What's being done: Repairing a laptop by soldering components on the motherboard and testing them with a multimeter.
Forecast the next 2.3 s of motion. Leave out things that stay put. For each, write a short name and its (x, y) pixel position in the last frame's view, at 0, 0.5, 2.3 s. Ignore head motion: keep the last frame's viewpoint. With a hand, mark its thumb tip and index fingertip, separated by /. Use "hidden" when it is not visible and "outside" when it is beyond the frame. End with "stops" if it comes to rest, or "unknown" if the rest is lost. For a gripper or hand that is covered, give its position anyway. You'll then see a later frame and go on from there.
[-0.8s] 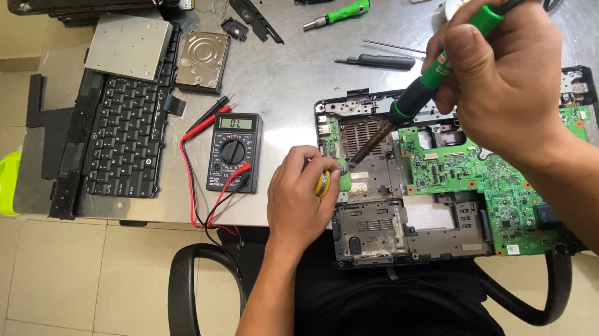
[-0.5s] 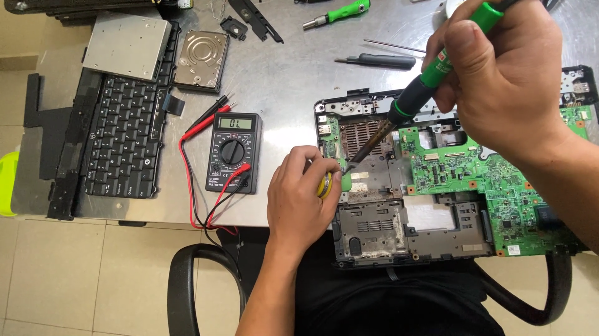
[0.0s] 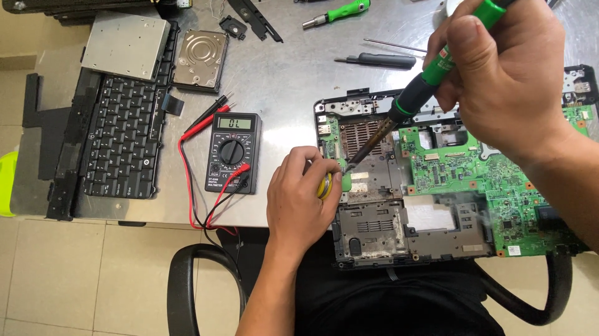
green-handled soldering iron: (422, 87) (409, 75) outside
small yellow spool of solder wire: (324, 186) (323, 187) (299, 192)
left hand: (335, 174)/(334, 170) (333, 175)/(333, 170) (311, 179)/(308, 179)
right hand: (458, 16)/(453, 43) outside/(424, 36) outside

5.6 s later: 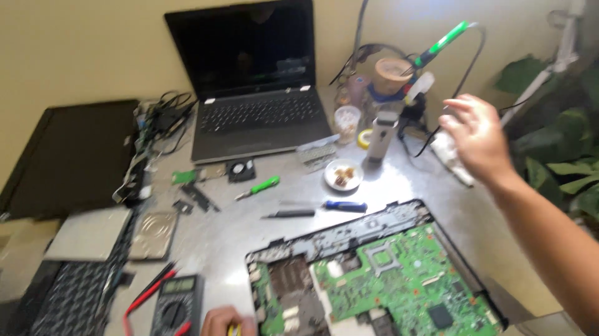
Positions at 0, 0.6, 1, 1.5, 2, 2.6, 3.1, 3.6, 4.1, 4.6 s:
small yellow spool of solder wire: (234, 330) (227, 321) (225, 325) (231, 326) (236, 326) (234, 328) (238, 326) (237, 324) (241, 322) outside
left hand: (242, 317)/(240, 322) (229, 313)/(229, 305) (231, 314)/(227, 307) (238, 314)/(233, 307) (246, 313)/(238, 305) (245, 313)/(232, 299) (259, 316)/(239, 297) (259, 317)/(241, 297) (260, 316)/(244, 296) outside/(238, 329)
right hand: (445, 120)/(462, 99) (340, 324)/(330, 290) outside/(278, 312) outside/(273, 295) outside/(274, 306) outside/(274, 292) outside/(273, 294) outside/(272, 299) outside/(271, 299) outside/(273, 319)

